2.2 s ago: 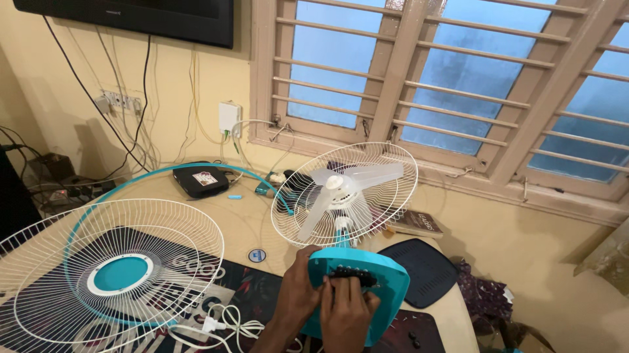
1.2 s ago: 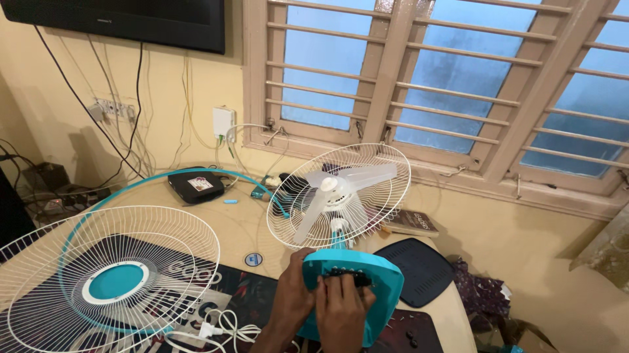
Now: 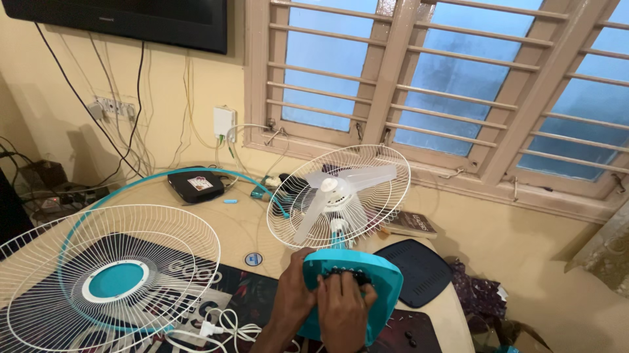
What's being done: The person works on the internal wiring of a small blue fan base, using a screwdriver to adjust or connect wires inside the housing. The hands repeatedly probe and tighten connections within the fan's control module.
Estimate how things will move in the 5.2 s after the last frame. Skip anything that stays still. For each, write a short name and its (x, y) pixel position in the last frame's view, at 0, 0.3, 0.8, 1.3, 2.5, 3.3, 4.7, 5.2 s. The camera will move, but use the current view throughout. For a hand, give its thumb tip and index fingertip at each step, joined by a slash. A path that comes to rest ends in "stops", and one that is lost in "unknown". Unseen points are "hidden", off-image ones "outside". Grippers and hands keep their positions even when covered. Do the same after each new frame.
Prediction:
left hand: (323, 277)/(312, 250) (323, 282)/(311, 248) (324, 280)/(310, 249) (324, 284)/(311, 249) (330, 285)/(301, 248) (332, 285)/(301, 248) (334, 287)/(297, 241) (335, 290)/(291, 235)
right hand: (319, 282)/(327, 286) (323, 287)/(328, 279) (319, 283)/(323, 278) (320, 288)/(327, 286) (415, 330)/(419, 326) (408, 317)/(410, 313) (411, 318)/(414, 313) (401, 316)/(403, 303)

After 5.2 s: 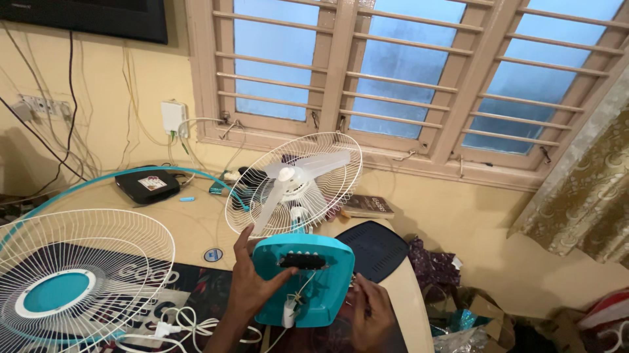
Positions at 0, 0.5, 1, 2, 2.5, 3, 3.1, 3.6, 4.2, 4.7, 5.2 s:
white cylindrical capacitor: (290, 314) (290, 314) (294, 308) (305, 278) (304, 279) (301, 277) (302, 278) (301, 280) (302, 286) (301, 287) (305, 292)
left hand: (295, 272)/(248, 223) (279, 310)/(259, 296) (294, 327)/(290, 291) (298, 291)/(298, 277) (299, 288)/(290, 281) (296, 288)/(292, 281) (295, 288)/(291, 282) (296, 293)/(291, 284) (296, 303)/(293, 281) (300, 317)/(295, 293) (301, 301)/(298, 290)
right hand: (360, 290)/(361, 278) (343, 289)/(345, 285) (337, 293)/(339, 286) (338, 298)/(337, 292) (332, 295)/(340, 289) (334, 298)/(333, 301) (332, 300)/(332, 302) (329, 306)/(327, 300) (330, 305)/(329, 302) (316, 309)/(313, 309) (318, 307)/(314, 309)

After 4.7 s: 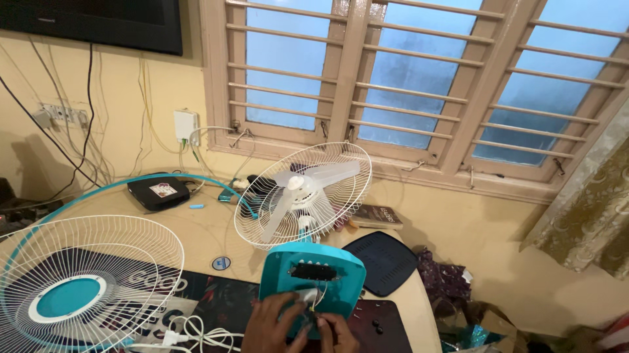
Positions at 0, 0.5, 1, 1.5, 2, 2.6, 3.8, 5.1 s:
left hand: (307, 327)/(302, 302) (308, 311)/(305, 299) (303, 310)/(300, 297) (305, 310)/(301, 299) (310, 312)/(310, 296) (312, 303)/(308, 291) (315, 302)/(312, 285) (315, 302)/(311, 284)
right hand: (323, 318)/(319, 318) (325, 316)/(320, 318) (326, 312)/(324, 311) (321, 310)/(319, 310) (330, 304)/(325, 305) (332, 314)/(333, 311) (325, 313)/(326, 309) (323, 310)/(325, 306)

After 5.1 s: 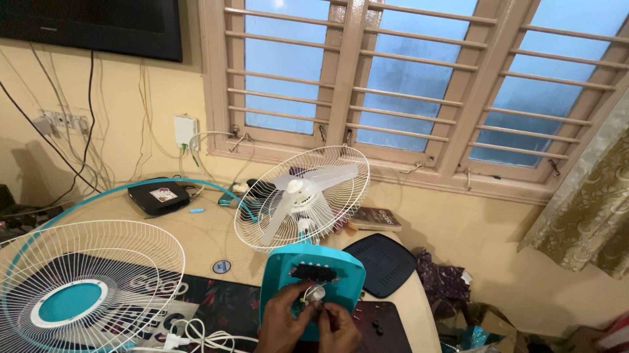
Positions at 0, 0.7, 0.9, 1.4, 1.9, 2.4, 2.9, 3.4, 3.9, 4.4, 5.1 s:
left hand: (315, 302)/(311, 284) (315, 305)/(312, 286) (315, 304)/(312, 286) (315, 304)/(311, 286) (316, 306)/(312, 288) (316, 311)/(311, 290) (313, 309)/(309, 289) (312, 309)/(307, 290) (313, 315)/(302, 280) (278, 275)/(268, 267) (272, 272)/(266, 264)
right hand: (324, 311)/(326, 307) (320, 305)/(324, 305) (322, 306)/(322, 304) (324, 310)/(329, 305) (322, 309)/(327, 305) (318, 307)/(324, 307) (318, 306)/(313, 309) (334, 312)/(332, 308) (366, 309)/(368, 307) (369, 311)/(371, 307) (351, 298)/(347, 289)

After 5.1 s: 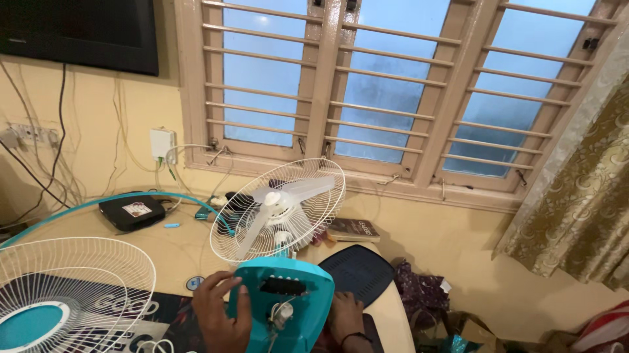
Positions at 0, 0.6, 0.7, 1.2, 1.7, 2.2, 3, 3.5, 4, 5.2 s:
yellow-handled screwdriver: (336, 300) (334, 296) (334, 293) (353, 306) (344, 294) (352, 289) (327, 308) (319, 307) (320, 324) (308, 314)
left hand: (244, 288)/(236, 280) (244, 287)/(236, 276) (246, 286)/(238, 274) (258, 282)/(251, 266) (268, 286)/(265, 269) (261, 284)/(259, 265) (294, 297)/(301, 260) (284, 296)/(284, 265) (283, 298)/(279, 267) (286, 299)/(268, 275)
right hand: (329, 312)/(326, 302) (340, 306)/(341, 293) (345, 303)/(344, 294) (363, 319)/(359, 310) (356, 304)/(348, 294) (352, 301)/(352, 296) (326, 321)/(330, 301) (319, 318)/(323, 299) (317, 327)/(325, 307) (312, 336)/(312, 308)

